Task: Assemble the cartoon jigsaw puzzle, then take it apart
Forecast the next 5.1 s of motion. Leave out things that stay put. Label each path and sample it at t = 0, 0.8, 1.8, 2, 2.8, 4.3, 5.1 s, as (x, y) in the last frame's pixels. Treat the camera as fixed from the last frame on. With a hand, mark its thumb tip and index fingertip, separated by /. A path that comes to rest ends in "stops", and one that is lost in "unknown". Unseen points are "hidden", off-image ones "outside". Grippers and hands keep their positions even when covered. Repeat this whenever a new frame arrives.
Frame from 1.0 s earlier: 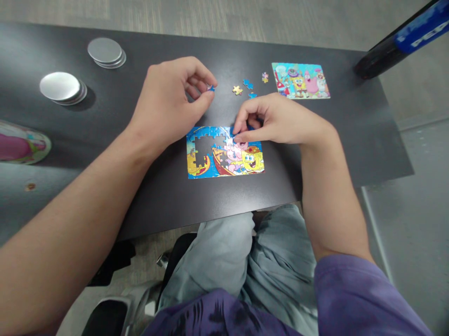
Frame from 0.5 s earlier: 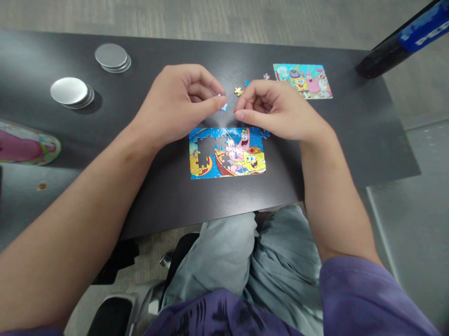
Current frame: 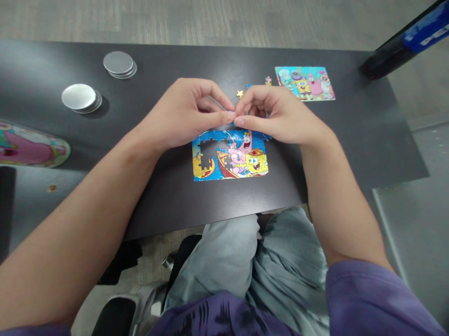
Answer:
blue jigsaw piece: (232, 122) (233, 122) (234, 125) (234, 124) (223, 145) hidden hidden
left hand: (244, 122)/(228, 115) (241, 91)/(223, 102) (233, 135)/(227, 121) (234, 135)/(227, 121) (222, 132)/(213, 124) (229, 139)/(220, 129) (222, 117)/(216, 120)
right hand: (225, 133)/(237, 121) (229, 132)/(228, 118) (231, 131)/(234, 111) (230, 135)/(235, 113) (219, 148)/(224, 143) (254, 96)/(247, 87) (264, 94)/(267, 86)

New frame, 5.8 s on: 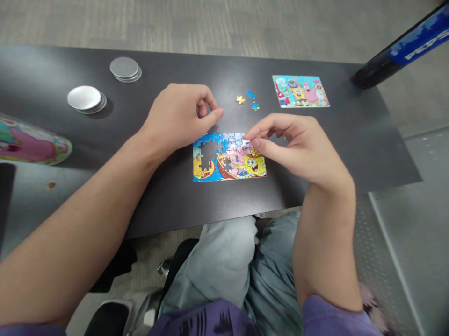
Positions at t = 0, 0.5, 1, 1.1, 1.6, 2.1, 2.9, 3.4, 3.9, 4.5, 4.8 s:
pink and yellow jigsaw piece: (249, 143) (230, 153) (237, 149) (238, 148) (244, 139) (228, 161) (225, 159) stops
left hand: (219, 115)/(212, 118) (221, 112)/(215, 115) (228, 115)/(221, 116) (236, 115)/(222, 117) (265, 140)/(231, 133) (234, 113)/(226, 119) (233, 115)/(224, 119) (229, 127)/(220, 129) (219, 118)/(213, 121) (219, 113)/(214, 118) (220, 114)/(213, 117)
right hand: (247, 147)/(243, 147) (228, 156)/(220, 153) (226, 153)/(235, 144) (228, 150)/(231, 137) (230, 147)/(243, 138) (223, 168)/(233, 163) (225, 162)/(225, 159) (278, 119)/(282, 123) (280, 135)/(278, 128) (262, 128)/(256, 121) (261, 129)/(259, 126)

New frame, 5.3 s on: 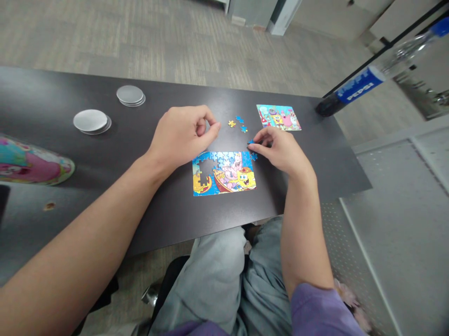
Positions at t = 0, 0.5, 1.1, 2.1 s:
blue jigsaw piece: (250, 144) (223, 151) (209, 159) (213, 159)
right hand: (248, 147)/(254, 144) (218, 154)/(223, 150) (202, 162)/(219, 160) (213, 161)/(216, 156)

